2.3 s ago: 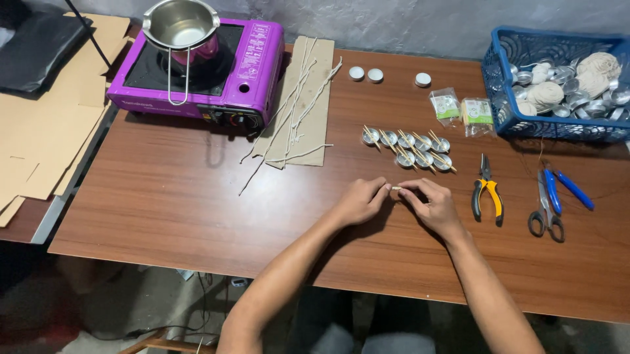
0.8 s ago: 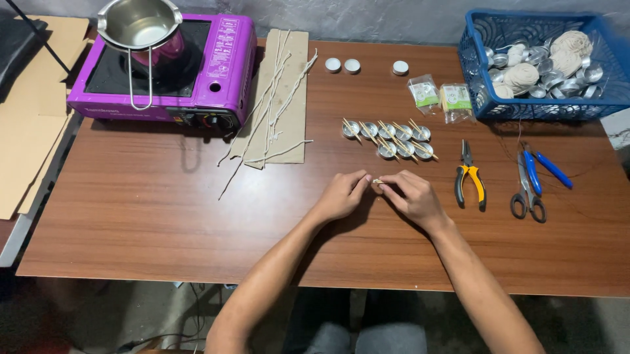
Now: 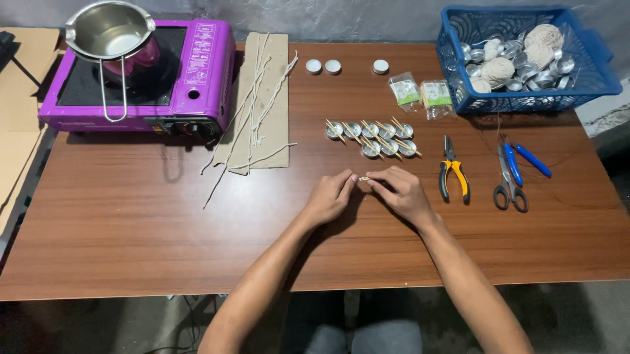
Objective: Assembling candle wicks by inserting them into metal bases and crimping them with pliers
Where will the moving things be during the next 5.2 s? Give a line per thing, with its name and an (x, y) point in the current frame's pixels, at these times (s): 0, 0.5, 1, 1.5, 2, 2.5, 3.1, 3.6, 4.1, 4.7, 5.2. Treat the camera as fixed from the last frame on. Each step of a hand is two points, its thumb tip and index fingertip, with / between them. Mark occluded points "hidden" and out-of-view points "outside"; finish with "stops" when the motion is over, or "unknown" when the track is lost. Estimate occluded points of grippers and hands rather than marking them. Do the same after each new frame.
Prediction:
yellow and black needle-nose pliers: (452, 165) (452, 165) (468, 163) (416, 163) (395, 182) stops
right hand: (368, 181)/(366, 177) (435, 179)/(457, 185) (471, 172)/(462, 179) (418, 177)/(406, 168) (394, 194)/(396, 202) (393, 195)/(400, 203) (394, 197)/(401, 203) stops

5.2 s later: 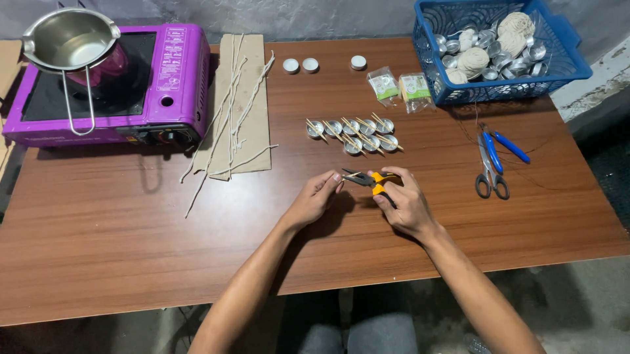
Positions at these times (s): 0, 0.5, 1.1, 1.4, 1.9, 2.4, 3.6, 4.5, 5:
yellow and black needle-nose pliers: (377, 183) (377, 183) (377, 185) (387, 177) (382, 181) (369, 188) (421, 168) (440, 159) (437, 156)
right hand: (373, 196)/(383, 198) (374, 196)/(382, 198) (376, 198)/(382, 198) (386, 192)/(382, 182) (388, 192)/(370, 192) (375, 193)/(370, 219) (426, 177)/(428, 193) (435, 170)/(443, 162) (424, 165)/(427, 165)

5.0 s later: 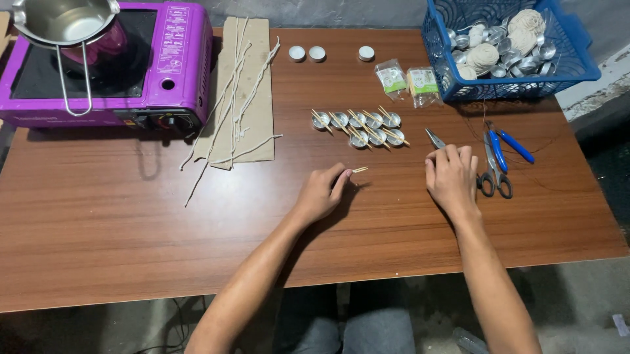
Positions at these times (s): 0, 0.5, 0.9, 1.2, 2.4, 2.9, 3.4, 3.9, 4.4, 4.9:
left hand: (349, 174)/(346, 182) (350, 177)/(346, 183) (350, 178)/(347, 184) (350, 177)/(346, 184) (350, 177)/(350, 184) (353, 177)/(350, 185) (351, 178)/(349, 186) (351, 180)/(352, 180) (344, 190)/(346, 185) (349, 184)/(344, 186)
right hand: (429, 162)/(432, 161) (371, 167)/(368, 165) (370, 169)/(367, 167) (368, 169)/(364, 168) (357, 177)/(355, 174) (363, 175)/(357, 171) (356, 180)/(354, 173) (363, 178)/(362, 173) (362, 179)/(360, 175) (357, 180)/(356, 176)

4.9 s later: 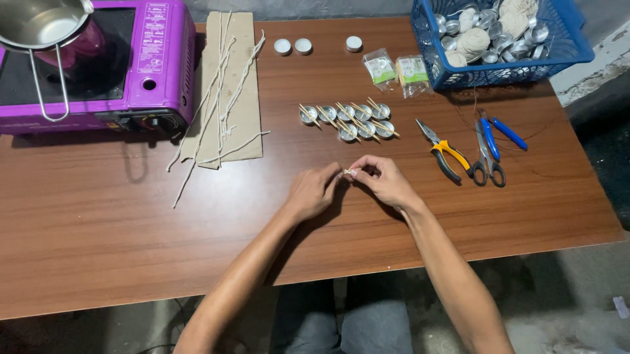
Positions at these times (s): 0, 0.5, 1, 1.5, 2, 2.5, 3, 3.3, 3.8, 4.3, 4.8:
yellow and black needle-nose pliers: (441, 147) (441, 146) (440, 145) (440, 143) (403, 163) (395, 172) (395, 174) (394, 176) (393, 176) stops
pair of toothpicks with wick: (346, 171) (348, 170) (347, 169) (344, 169) (344, 172) (348, 174) (350, 177) (352, 179) stops
right hand: (349, 174)/(347, 169) (424, 160)/(446, 153) (435, 156)/(449, 155) (458, 140)/(435, 161) (395, 178)/(400, 153) (385, 184)/(399, 175) (386, 187)/(401, 180) (385, 189)/(398, 181) stops

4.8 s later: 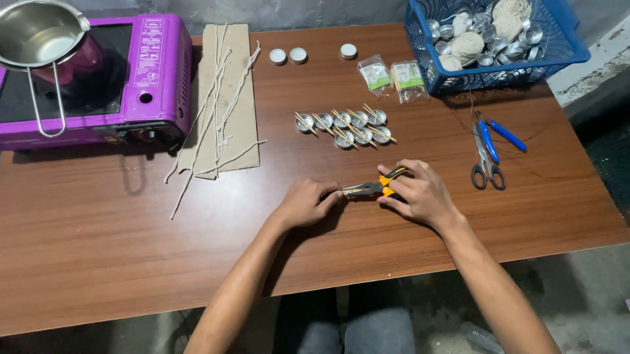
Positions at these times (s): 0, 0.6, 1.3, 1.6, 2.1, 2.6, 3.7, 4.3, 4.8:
yellow and black needle-nose pliers: (385, 187) (385, 190) (387, 191) (387, 190) (387, 190) (389, 189) (413, 158) (376, 165) (372, 163)
left hand: (341, 193)/(334, 201) (339, 195)/(336, 204) (342, 198)/(338, 206) (342, 195)/(337, 205) (342, 195)/(338, 206) (343, 196)/(343, 202) (344, 190)/(346, 193) (346, 194)/(348, 200) (346, 189)/(354, 198)
right hand: (376, 199)/(391, 190) (381, 201)/(394, 187) (381, 199)/(389, 172) (381, 197)/(392, 177) (381, 196)/(392, 179) (385, 194)/(393, 177) (391, 175)/(411, 186) (364, 183)/(386, 190) (359, 183)/(380, 189)

